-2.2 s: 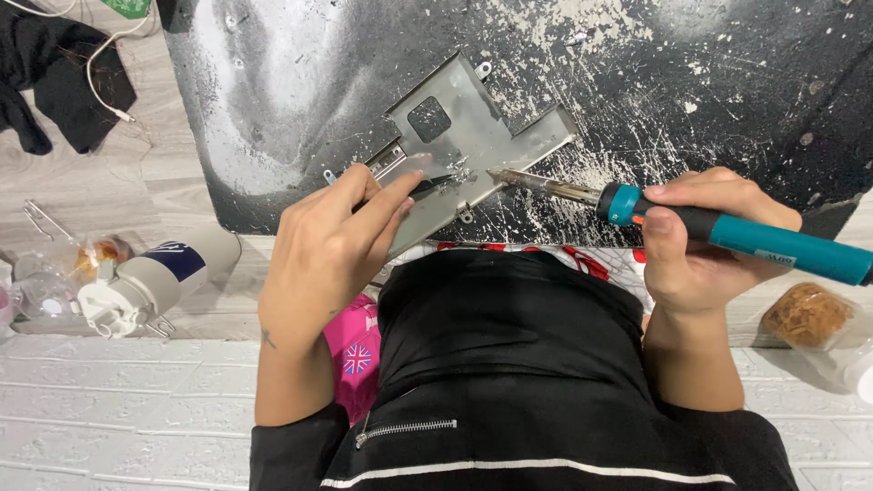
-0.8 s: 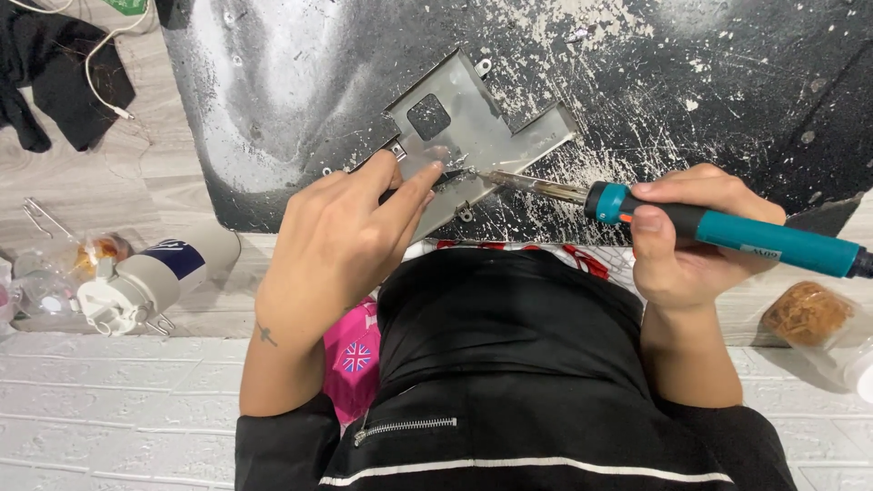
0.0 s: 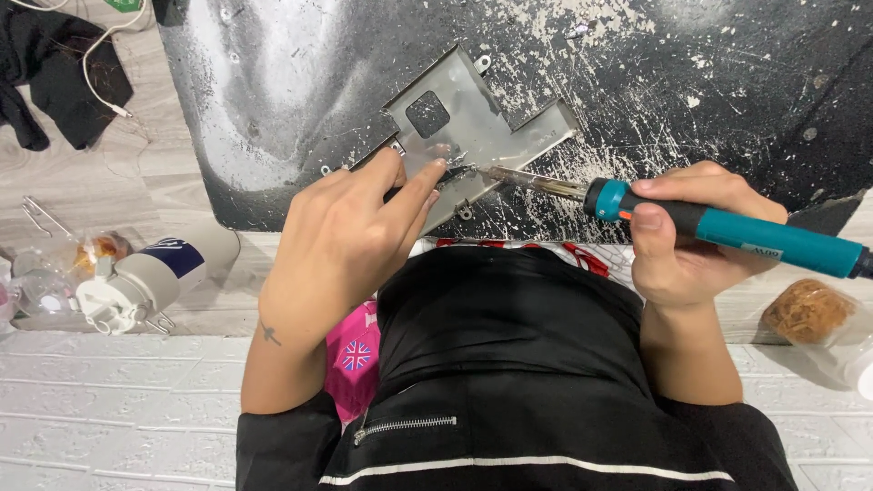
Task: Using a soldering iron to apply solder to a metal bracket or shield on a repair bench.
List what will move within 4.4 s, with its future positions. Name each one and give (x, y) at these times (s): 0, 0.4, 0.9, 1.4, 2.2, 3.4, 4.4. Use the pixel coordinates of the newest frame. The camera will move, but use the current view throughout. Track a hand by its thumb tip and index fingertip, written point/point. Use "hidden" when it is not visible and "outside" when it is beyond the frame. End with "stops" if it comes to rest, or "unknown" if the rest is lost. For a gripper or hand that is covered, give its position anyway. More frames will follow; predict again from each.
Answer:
teal soldering iron: (674, 217) (675, 219) (688, 218) (726, 205) (774, 183) (860, 129) (855, 126)
black tweezers: (432, 180) (437, 181) (495, 72) (548, 34) (538, 28) (570, 60) (566, 48)
left hand: (424, 185)/(437, 166) (403, 171)/(436, 162) (485, 68)/(503, 50) (548, 43)/(543, 13) (531, 28)/(555, 6) (571, 65)/(565, 50) (568, 50)/(559, 43)
right hand: (648, 197)/(650, 187) (651, 202)/(649, 186) (666, 203)/(661, 189) (718, 195)/(707, 184) (786, 171)/(769, 163) outside/(854, 114) outside/(846, 107)

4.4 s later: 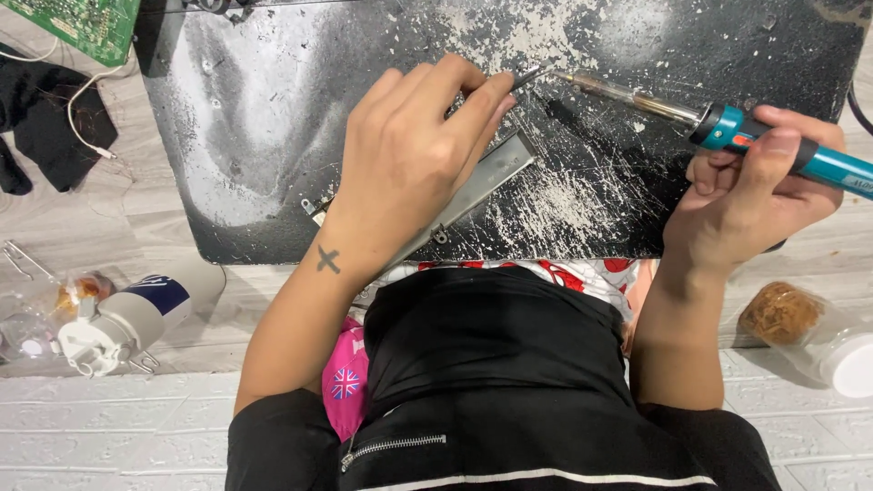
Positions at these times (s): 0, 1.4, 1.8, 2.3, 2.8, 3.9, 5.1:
teal soldering iron: (767, 143) (610, 184) (610, 183) (604, 184) (598, 181) (599, 173) (607, 173)
black tweezers: (507, 87) (370, 201) (373, 201) (362, 205) (372, 206) stops
left hand: (509, 89)/(501, 83) (361, 201)/(363, 197) (365, 202)/(368, 198) (354, 207)/(355, 200) (365, 207)/(365, 201) stops
right hand: (788, 128)/(759, 127) (606, 175)/(607, 167) (606, 173)/(606, 167) (600, 179)/(601, 170) (597, 174)/(595, 167) (593, 162)/(589, 161) (604, 161)/(599, 160)

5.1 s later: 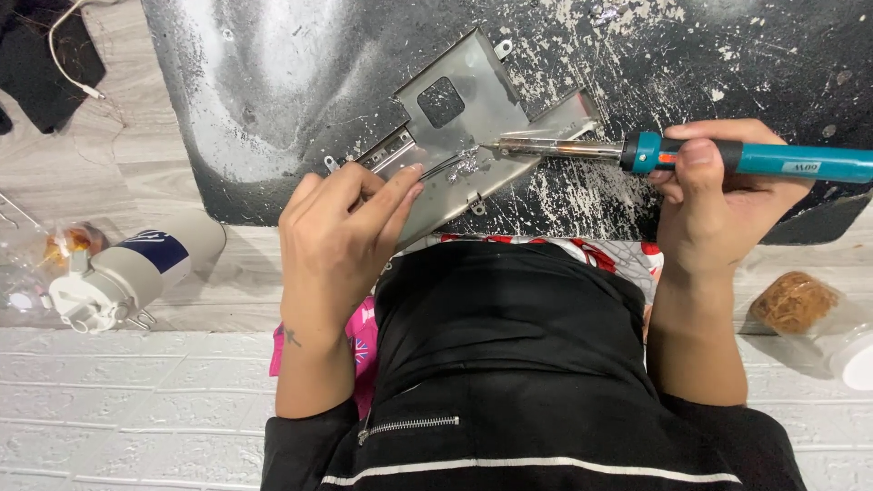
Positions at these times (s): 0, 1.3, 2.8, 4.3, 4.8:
left hand: (412, 177)/(416, 171) (411, 177)/(416, 167) (395, 189)/(400, 174) (396, 187)/(401, 173) (400, 177)/(406, 175)

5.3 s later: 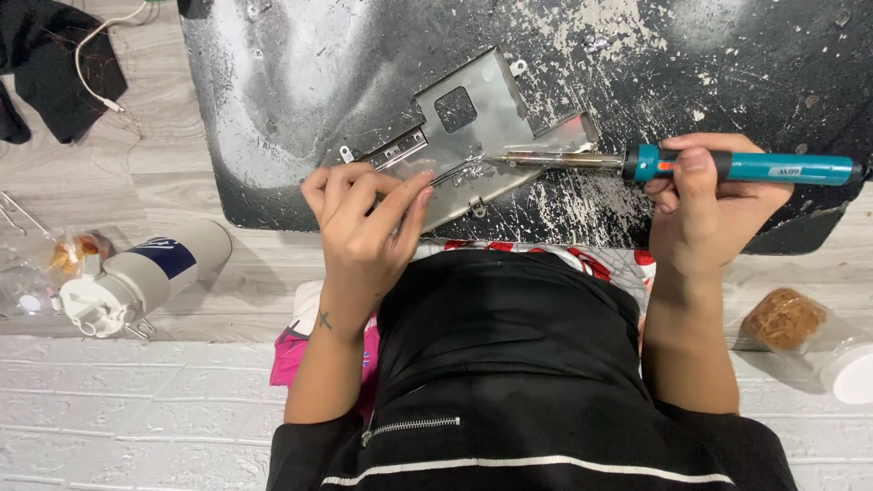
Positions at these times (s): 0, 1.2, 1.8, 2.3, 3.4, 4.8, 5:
teal soldering iron: (683, 164) (684, 163) (664, 160) (658, 156) (656, 158) (668, 150) (676, 152)
black tweezers: (432, 179) (429, 179) (318, 124) (335, 118) stops
left hand: (426, 181)/(430, 178) (421, 178)/(422, 175) (301, 131)/(314, 121) (319, 126)/(333, 109) (432, 242)/(399, 157) (426, 228)/(395, 196) (420, 223)/(401, 201)
right hand: (690, 143)/(669, 149) (692, 143)/(671, 150) (668, 148)/(651, 145) (663, 148)/(649, 143) (659, 146)/(646, 141) (682, 143)/(662, 137) (688, 144)/(668, 137)

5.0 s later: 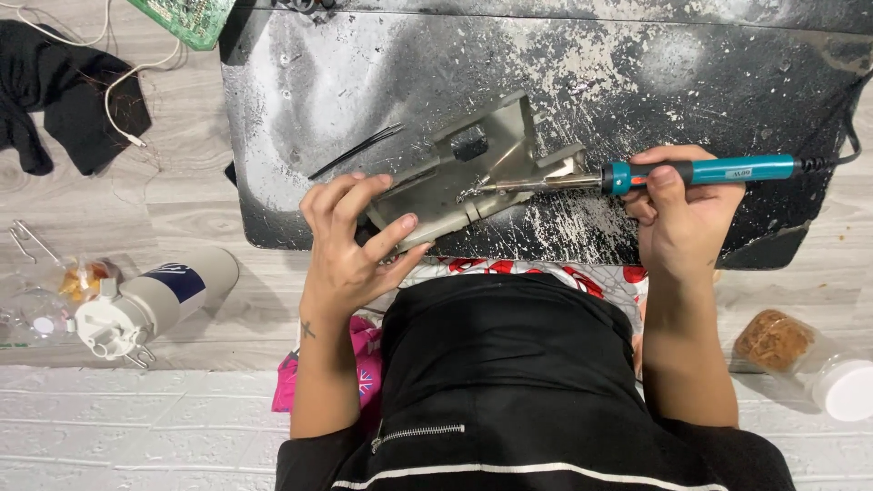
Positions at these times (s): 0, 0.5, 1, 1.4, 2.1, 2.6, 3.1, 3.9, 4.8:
teal soldering iron: (649, 175) (668, 152) (662, 151) stops
left hand: (429, 238)/(415, 215) (408, 218)/(423, 226) (421, 216)/(427, 231) (418, 211)/(430, 233) (418, 214)/(429, 231) (418, 214)/(428, 229) (417, 214)/(427, 228) stops
right hand: (658, 167)/(642, 163) (688, 150)/(663, 141) (676, 148)/(652, 142) stops

